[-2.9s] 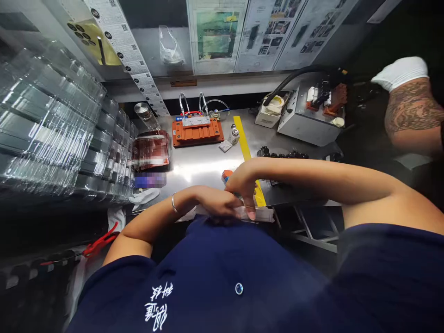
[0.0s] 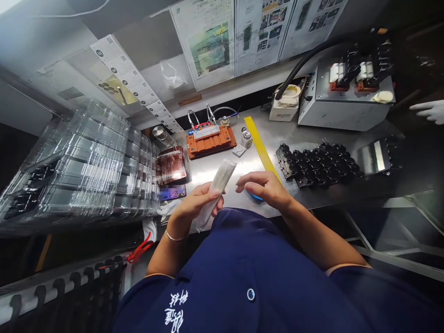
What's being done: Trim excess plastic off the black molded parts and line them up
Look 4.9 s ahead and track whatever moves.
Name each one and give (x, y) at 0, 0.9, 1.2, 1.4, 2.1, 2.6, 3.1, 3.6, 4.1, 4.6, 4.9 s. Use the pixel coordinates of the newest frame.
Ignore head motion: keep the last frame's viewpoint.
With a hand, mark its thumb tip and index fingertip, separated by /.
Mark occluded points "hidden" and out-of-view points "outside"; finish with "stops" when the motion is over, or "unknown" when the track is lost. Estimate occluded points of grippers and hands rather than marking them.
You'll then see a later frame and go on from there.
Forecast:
long white flat strip: (216, 193) (195, 205) (191, 210) (188, 215) hidden hidden hidden (118, 235) (176, 205) (204, 213) (194, 204)
left hand: (221, 191)/(223, 195) (215, 187)/(225, 188) (219, 187)/(228, 202) (225, 191)/(232, 207) (233, 209)/(233, 206) (232, 201)/(232, 195) (234, 198)/(232, 198) (228, 211)/(226, 206) (213, 176)/(220, 180) (223, 189)/(223, 187) (234, 209)/(230, 183)
right hand: (241, 184)/(237, 189) (236, 182)/(244, 191) (234, 189)/(243, 199) (228, 192)/(240, 204) (227, 194)/(240, 200) (220, 188)/(232, 194) (227, 179)/(225, 179) (237, 184)/(252, 190) (227, 194)/(236, 206) (248, 195)/(251, 193) (261, 205)/(252, 200)

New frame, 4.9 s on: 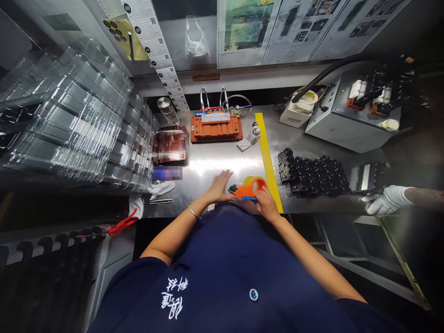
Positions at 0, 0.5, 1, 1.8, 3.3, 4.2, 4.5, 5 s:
long white flat strip: (212, 205) (212, 205) (212, 205) (212, 205) (212, 205) (298, 210) (386, 247) outside
orange and blue tape dispenser: (249, 190) (248, 205) (255, 205) (257, 181) stops
left hand: (233, 201)/(233, 175) (241, 196)/(240, 197) (228, 182)/(222, 185) (236, 195)/(237, 198) (207, 181)/(202, 170) (301, 222)/(295, 214) (377, 268)/(369, 251) outside/(434, 312)
right hand: (257, 202)/(249, 195) (257, 212)/(253, 195) (267, 218)/(256, 202) (255, 183)/(257, 176) (243, 180)/(238, 181) (305, 239)/(291, 236) (370, 280)/(348, 270) (415, 323)/(385, 300)

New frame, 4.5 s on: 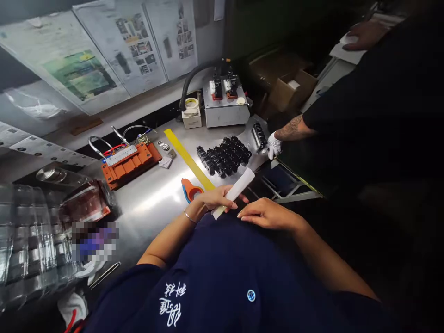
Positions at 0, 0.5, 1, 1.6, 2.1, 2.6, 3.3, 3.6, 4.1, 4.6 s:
long white flat strip: (234, 193) (299, 198) (292, 202) (284, 210) (281, 204) (291, 213) (272, 249) (284, 230) (279, 207) (279, 205)
left hand: (238, 210)/(242, 199) (270, 220)/(274, 213) (275, 220)/(267, 208) (269, 204)/(265, 201) (262, 201)/(261, 198) (268, 206)/(258, 210) (255, 244)/(242, 234) (264, 221)/(244, 218) (256, 197)/(241, 199) (258, 192)/(243, 194)
right hand: (243, 219)/(237, 221) (269, 229)/(259, 225) (272, 226)/(264, 218) (270, 213)/(268, 222) (273, 212)/(271, 226) (270, 204)/(269, 218) (284, 200)/(274, 198) (307, 215)/(281, 198) (277, 219)/(263, 216) (264, 218)/(267, 217)

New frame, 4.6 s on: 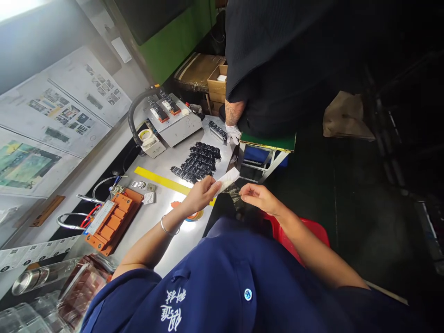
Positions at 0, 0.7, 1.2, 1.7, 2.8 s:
long white flat strip: (220, 186) (230, 217) (235, 210) (223, 204) (225, 201)
left hand: (221, 182)/(214, 190) (245, 206)/(238, 221) (238, 214)/(233, 217) (233, 212)/(225, 201) (235, 212)/(227, 212)
right hand: (238, 199)/(243, 197) (239, 199)/(229, 188) (245, 207)/(241, 204) (239, 201)/(241, 201) (230, 194)/(237, 181)

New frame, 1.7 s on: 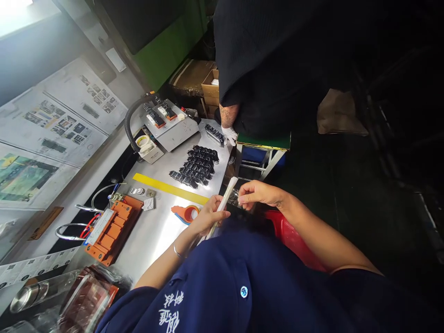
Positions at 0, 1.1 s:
left hand: (232, 213)/(224, 202) (234, 213)/(226, 214)
right hand: (238, 202)/(240, 202) (228, 196)/(235, 182)

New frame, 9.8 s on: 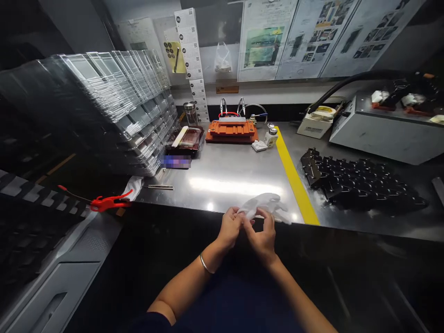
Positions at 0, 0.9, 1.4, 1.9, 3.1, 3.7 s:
thin metal trimming tool: (160, 187) (160, 187) (160, 187) (160, 187) (166, 179) (317, 167)
white work glove: (264, 208) (237, 198) (243, 203) (218, 201) hidden hidden
left hand: (247, 210)/(244, 212) (222, 206)/(222, 203) (231, 204)/(233, 208) (227, 184)/(237, 186) (216, 197)/(218, 191) (217, 202)/(214, 192)
right hand: (248, 219)/(255, 214) (233, 205)/(232, 200) (225, 211)/(224, 215) (210, 230)/(212, 238) (169, 179)/(174, 180) (315, 173)/(320, 170)

